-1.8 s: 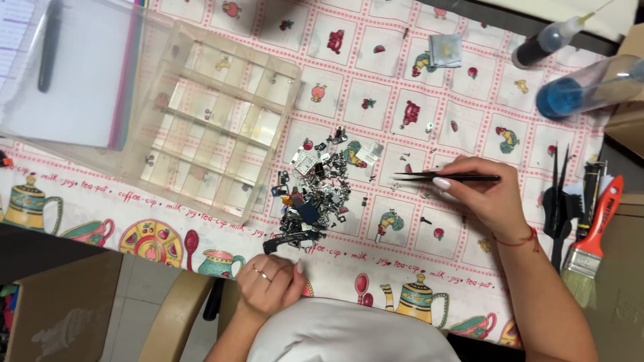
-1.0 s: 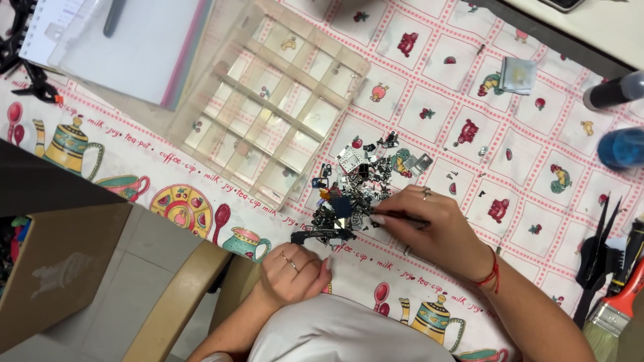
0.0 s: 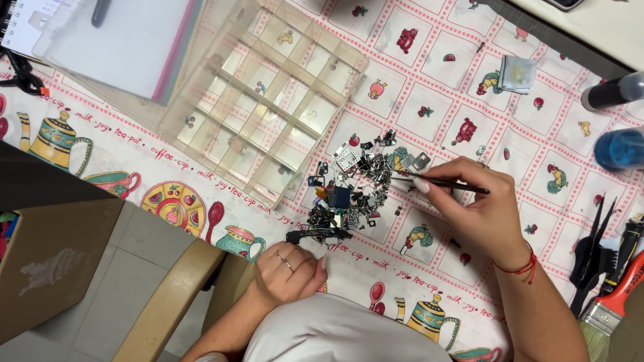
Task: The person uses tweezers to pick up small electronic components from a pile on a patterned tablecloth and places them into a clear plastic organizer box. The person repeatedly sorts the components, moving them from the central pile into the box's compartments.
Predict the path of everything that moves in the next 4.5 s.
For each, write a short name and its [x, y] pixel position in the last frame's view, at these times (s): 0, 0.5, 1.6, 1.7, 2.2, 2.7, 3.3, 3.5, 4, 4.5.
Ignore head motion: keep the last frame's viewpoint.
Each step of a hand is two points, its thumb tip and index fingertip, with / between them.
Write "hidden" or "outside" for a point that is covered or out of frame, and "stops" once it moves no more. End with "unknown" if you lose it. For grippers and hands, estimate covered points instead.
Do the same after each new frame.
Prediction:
black tweezers: [440, 182] [415, 208] [431, 173] [435, 172] [522, 151] [572, 148] [550, 174] [545, 185] [538, 188] [545, 194]
tiny metal component: hidden hidden hidden [386, 178] [452, 151] [507, 164] [505, 201] [504, 214] [499, 216] [502, 225]
right hand: [422, 184]/[424, 177] [402, 208]/[399, 199] [414, 174]/[419, 174] [417, 173]/[421, 173] [507, 151]/[513, 151] [554, 152]/[562, 148] [532, 183]/[536, 179] [528, 195]/[529, 196] [527, 201]/[519, 198] [536, 206]/[528, 201]

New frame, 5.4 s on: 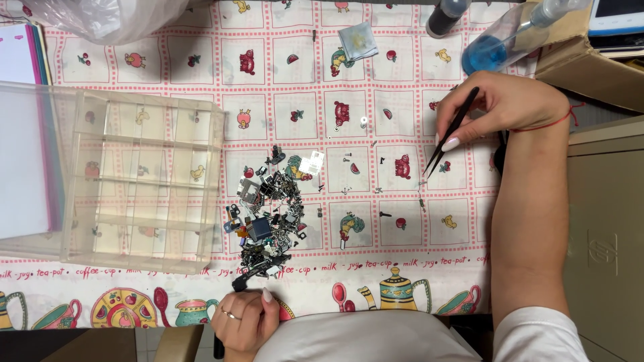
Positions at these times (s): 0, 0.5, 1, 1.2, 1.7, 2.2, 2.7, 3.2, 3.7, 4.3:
black tweezers: [451, 133] [443, 131] [455, 132] [501, 142] [470, 219] [416, 234] [404, 263] [426, 254] [344, 230] [294, 234]
right hand: [451, 144]/[441, 141] [443, 143]/[431, 140] [444, 147]/[438, 137] [479, 145]/[486, 140] [463, 213]/[466, 214] [405, 230]/[410, 228] [395, 262]/[400, 261] [415, 249]/[422, 247] [333, 233]/[332, 227] [283, 241]/[277, 234]

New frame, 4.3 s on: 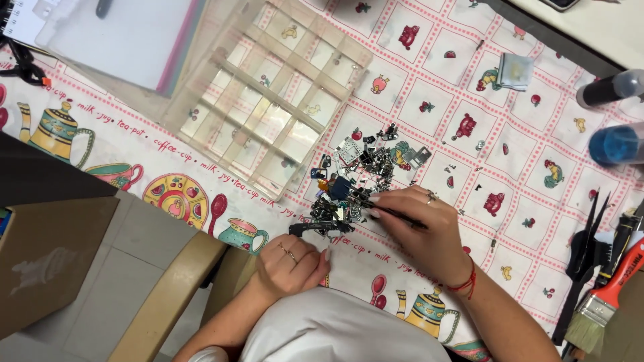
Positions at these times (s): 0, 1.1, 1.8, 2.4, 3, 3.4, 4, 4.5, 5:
black tweezers: [391, 212] [404, 195] [631, 204] outside [577, 191] [503, 189] [450, 197] [442, 201] [448, 207]
tiny dark screw: hidden [363, 184] [545, 165] [561, 187] [505, 189] [444, 199] [410, 207] stops
right hand: [375, 213]/[374, 203] [393, 198]/[395, 191] [602, 190]/[627, 192] [621, 202]/[636, 194] [556, 193]/[567, 185] [490, 194]/[496, 189] [433, 200]/[441, 201] [430, 203]/[433, 206] [441, 214]/[438, 210]

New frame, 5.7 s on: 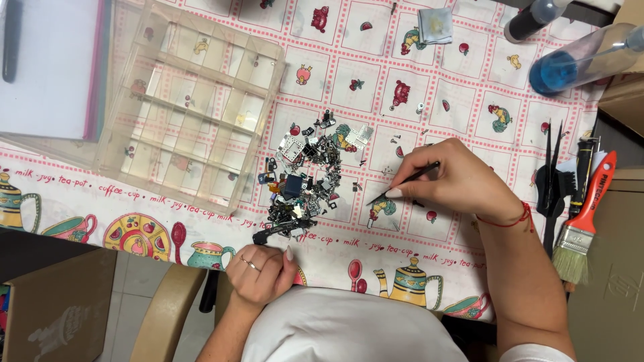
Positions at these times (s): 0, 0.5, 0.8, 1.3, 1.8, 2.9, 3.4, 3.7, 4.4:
black tweezers: [404, 183] [390, 215] [372, 247] [402, 180] [380, 181] [353, 203] [402, 171] [469, 134] [481, 120]
small square metal component: hidden hidden hidden hidden hidden [321, 211] [349, 170] [396, 135] [421, 136]
left hand: [288, 251]/[281, 262] [326, 264]/[312, 257] [341, 274]/[336, 265] [158, 239]/[153, 251] [132, 218]/[123, 219] [131, 214]/[130, 211] [129, 213]/[129, 212] [126, 212]/[129, 212] [120, 213]/[127, 233]
right hand: [391, 194]/[394, 195] [379, 227]/[380, 226] [362, 262]/[362, 259] [387, 188]/[393, 181] [367, 191]/[367, 179] [346, 209]/[342, 208] [396, 175]/[394, 175] [452, 140]/[457, 131] [472, 125]/[473, 118]

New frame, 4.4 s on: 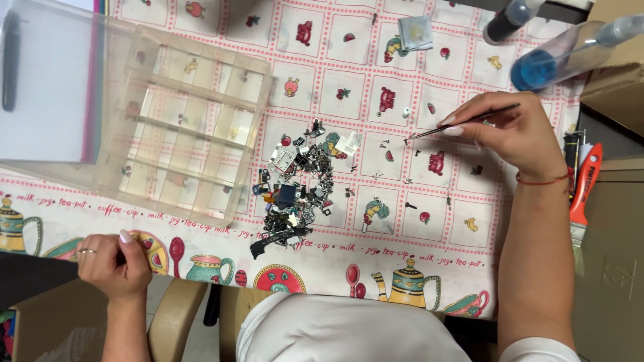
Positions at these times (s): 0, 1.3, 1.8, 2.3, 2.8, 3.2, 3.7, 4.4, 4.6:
black tweezers: [463, 123] [442, 102] [440, 103] [440, 102] [440, 101] [438, 108] [423, 118] [444, 112] [462, 119]
small square metal component: [406, 142] [392, 112] [393, 114] [393, 112] [393, 109] [390, 121] [378, 132] [396, 128] [415, 144]
right hand: [454, 129]/[454, 122] [431, 106]/[436, 99] [427, 108]/[434, 100] [426, 106]/[432, 100] [427, 104]/[432, 99] [425, 112]/[431, 107] [418, 121]/[414, 116] [435, 117]/[436, 111] [456, 127]/[457, 117]

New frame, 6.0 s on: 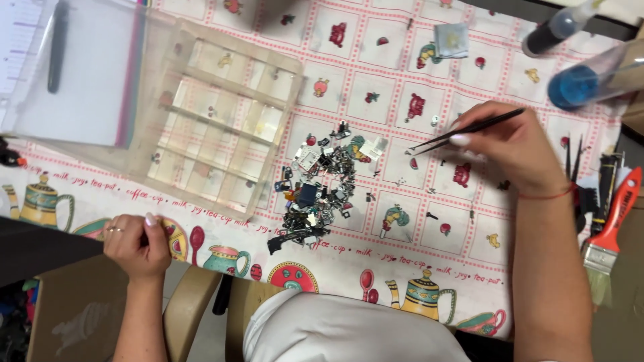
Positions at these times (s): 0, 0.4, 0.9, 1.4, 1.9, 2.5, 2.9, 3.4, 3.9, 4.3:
black tweezers: [466, 131] [395, 166] [387, 171] [396, 161] [398, 162] [385, 179] [388, 169] [367, 194] [368, 191] [386, 175]
right hand: [459, 138]/[460, 127] [384, 170]/[382, 162] [374, 177]/[370, 169] [383, 167]/[386, 161] [388, 169]/[391, 161] [380, 184]/[375, 180] [379, 175]/[376, 170] [351, 202]/[353, 192] [361, 194]/[361, 188] [377, 179]/[379, 174]

